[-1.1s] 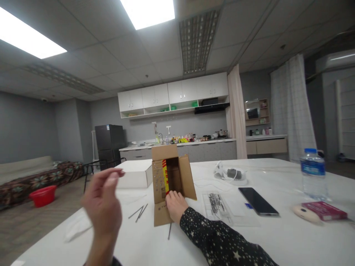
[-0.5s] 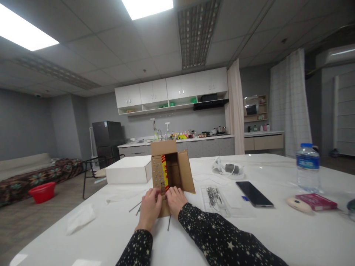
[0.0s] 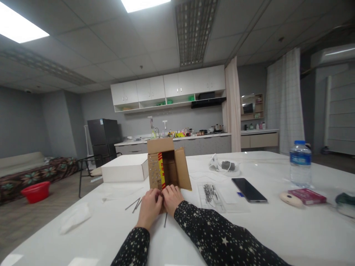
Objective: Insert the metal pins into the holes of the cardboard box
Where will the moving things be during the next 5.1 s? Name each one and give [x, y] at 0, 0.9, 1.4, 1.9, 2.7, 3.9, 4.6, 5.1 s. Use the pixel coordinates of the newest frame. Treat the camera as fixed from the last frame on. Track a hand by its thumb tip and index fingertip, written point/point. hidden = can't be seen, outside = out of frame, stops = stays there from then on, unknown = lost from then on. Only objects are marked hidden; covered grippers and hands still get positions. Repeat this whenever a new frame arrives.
thin metal pin: hidden hidden hidden hidden hidden [160, 194] [157, 198] [156, 212]
left hand: [160, 195]/[162, 197] [161, 196]/[162, 198] [161, 196]/[163, 197] [160, 196]/[163, 197] [160, 196]/[162, 198] [155, 195]/[158, 194] [151, 194]/[153, 193] [151, 194]/[153, 192]
right hand: [165, 197]/[164, 196] [165, 200]/[165, 196] [165, 200]/[165, 196] [164, 201]/[165, 196] [165, 198]/[164, 196] [163, 197]/[162, 196] [159, 200]/[159, 199] [155, 214]/[155, 212]

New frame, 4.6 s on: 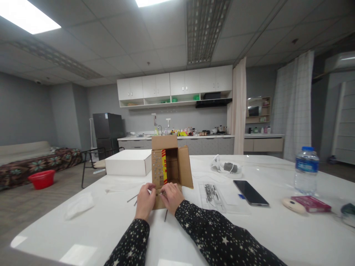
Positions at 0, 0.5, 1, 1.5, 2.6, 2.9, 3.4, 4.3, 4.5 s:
thin metal pin: [159, 193] [157, 206] [162, 215] hidden [164, 215] stops
right hand: [161, 195]/[161, 194] [157, 209]/[157, 206] [159, 220]/[159, 217] [158, 210]/[160, 209] [167, 193]/[167, 191] [167, 194]/[166, 191] [168, 195]/[166, 192] [164, 193]/[161, 193] [162, 194]/[160, 193]

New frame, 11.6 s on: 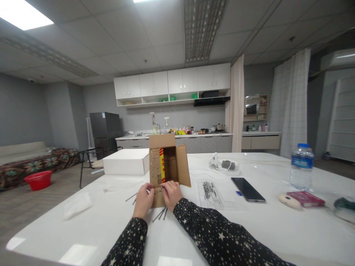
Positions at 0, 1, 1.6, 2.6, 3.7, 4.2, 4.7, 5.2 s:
thin metal pin: [161, 187] [158, 210] [158, 211] stops
right hand: [163, 189]/[160, 188] [158, 213]/[155, 212] [157, 216]/[156, 214] [163, 196]/[163, 193] [166, 194]/[166, 190] stops

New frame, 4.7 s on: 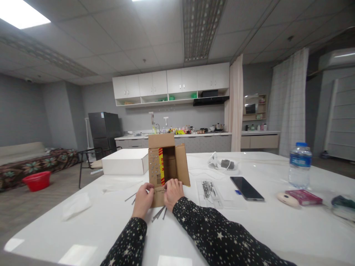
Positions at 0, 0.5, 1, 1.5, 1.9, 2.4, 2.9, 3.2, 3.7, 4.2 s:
thin metal pin: hidden hidden hidden hidden hidden [159, 188] [154, 202] [153, 210] stops
right hand: [166, 193]/[166, 189] [167, 193]/[166, 188] [166, 192]/[166, 187] [164, 190]/[164, 187] [164, 190]/[164, 187] [161, 191]/[158, 190] [156, 205]/[152, 204] [154, 213]/[151, 211] [159, 201]/[157, 200] [167, 193]/[167, 187]

